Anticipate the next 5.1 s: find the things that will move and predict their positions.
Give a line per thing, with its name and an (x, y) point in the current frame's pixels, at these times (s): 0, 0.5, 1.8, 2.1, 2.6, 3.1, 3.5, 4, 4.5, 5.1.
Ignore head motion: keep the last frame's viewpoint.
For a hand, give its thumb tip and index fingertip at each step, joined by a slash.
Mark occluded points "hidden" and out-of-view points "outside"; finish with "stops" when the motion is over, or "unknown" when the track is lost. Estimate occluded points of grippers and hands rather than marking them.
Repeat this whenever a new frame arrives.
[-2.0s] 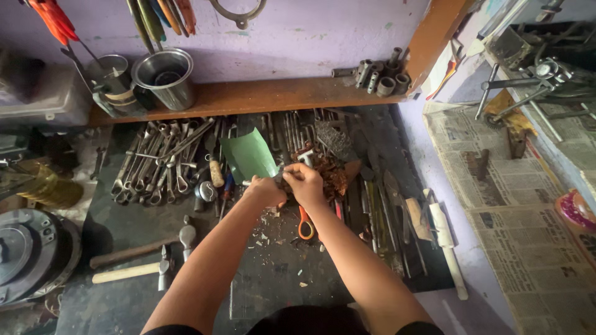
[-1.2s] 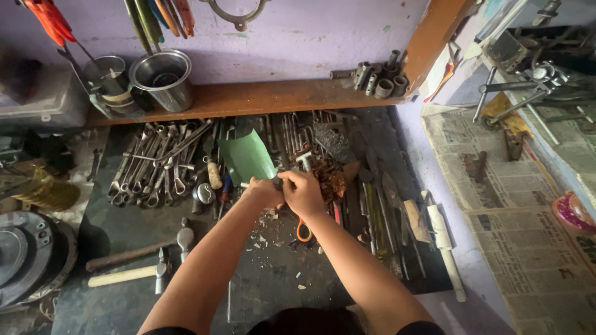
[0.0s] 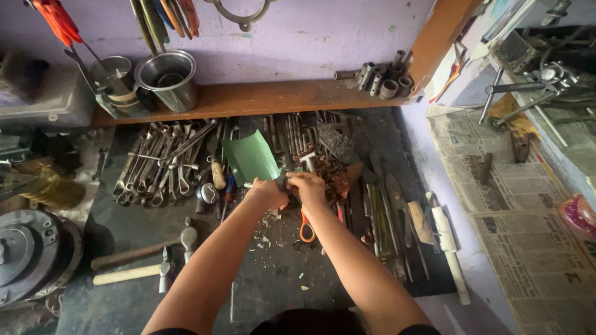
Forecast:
right hand: (292, 180)/(289, 175) (286, 181)/(284, 174) (285, 179)/(284, 169) (287, 182)/(289, 173) (286, 179)/(288, 173) (286, 179)/(288, 170) (291, 181)/(291, 174) (289, 179)/(289, 175) (288, 181)/(288, 176) (309, 193)/(310, 179)

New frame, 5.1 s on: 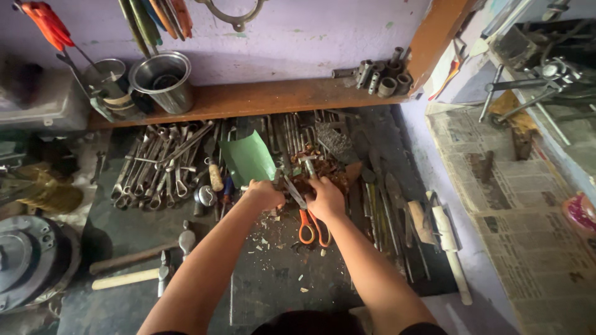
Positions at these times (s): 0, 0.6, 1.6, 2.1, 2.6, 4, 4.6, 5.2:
left hand: (280, 207)/(275, 202) (279, 204)/(273, 203) (279, 194)/(272, 189) (288, 197)/(284, 177) (285, 196)/(276, 181) (285, 201)/(276, 182) (285, 202)/(273, 179) (287, 203)/(273, 175)
right hand: (308, 194)/(309, 181) (304, 187)/(297, 172) (299, 185)/(297, 180) (294, 180)/(294, 175) (292, 177)/(292, 171) stops

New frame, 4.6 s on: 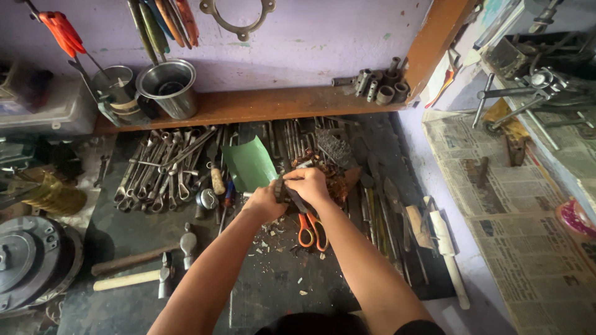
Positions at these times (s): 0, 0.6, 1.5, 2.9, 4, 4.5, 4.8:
left hand: (284, 205)/(273, 182) (286, 206)/(273, 179) (284, 206)/(273, 180) (290, 204)/(269, 194) (277, 207)/(270, 202) stops
right hand: (288, 183)/(287, 176) (290, 184)/(287, 175) (290, 183)/(292, 174) (294, 213)/(293, 201) (292, 188)/(288, 179) (288, 187)/(287, 180) (285, 187)/(281, 182)

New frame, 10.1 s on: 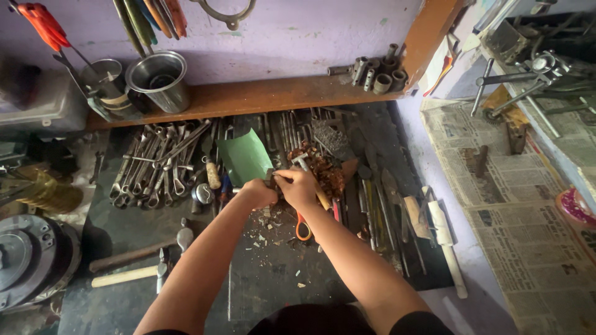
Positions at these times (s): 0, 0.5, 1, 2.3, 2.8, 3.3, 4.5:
right hand: (277, 178)/(277, 171) (277, 177)/(276, 171) (278, 176)/(277, 170) (279, 174)/(281, 169) (276, 176)/(277, 171) (275, 178)/(276, 173) (312, 186)/(314, 182)

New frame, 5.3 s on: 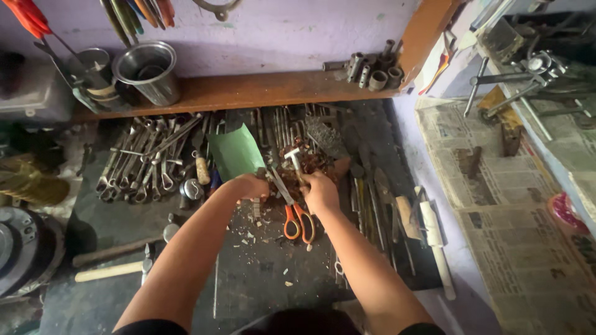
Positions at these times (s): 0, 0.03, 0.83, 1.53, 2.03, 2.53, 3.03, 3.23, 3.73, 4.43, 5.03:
left hand: (265, 198)/(263, 197) (265, 199)/(262, 198) (266, 185)/(263, 185) (265, 190)/(262, 190) (264, 190)/(261, 191) (264, 189)/(260, 189) (265, 191)/(261, 191) stops
right hand: (302, 188)/(301, 176) (302, 188)/(302, 177) (290, 180)/(281, 169) (287, 180)/(275, 170) (281, 180)/(272, 168) (281, 183)/(276, 169) (279, 175)/(275, 169) (279, 175)/(276, 170) (283, 173)/(287, 167) (285, 177)/(282, 172) (275, 173)/(273, 169)

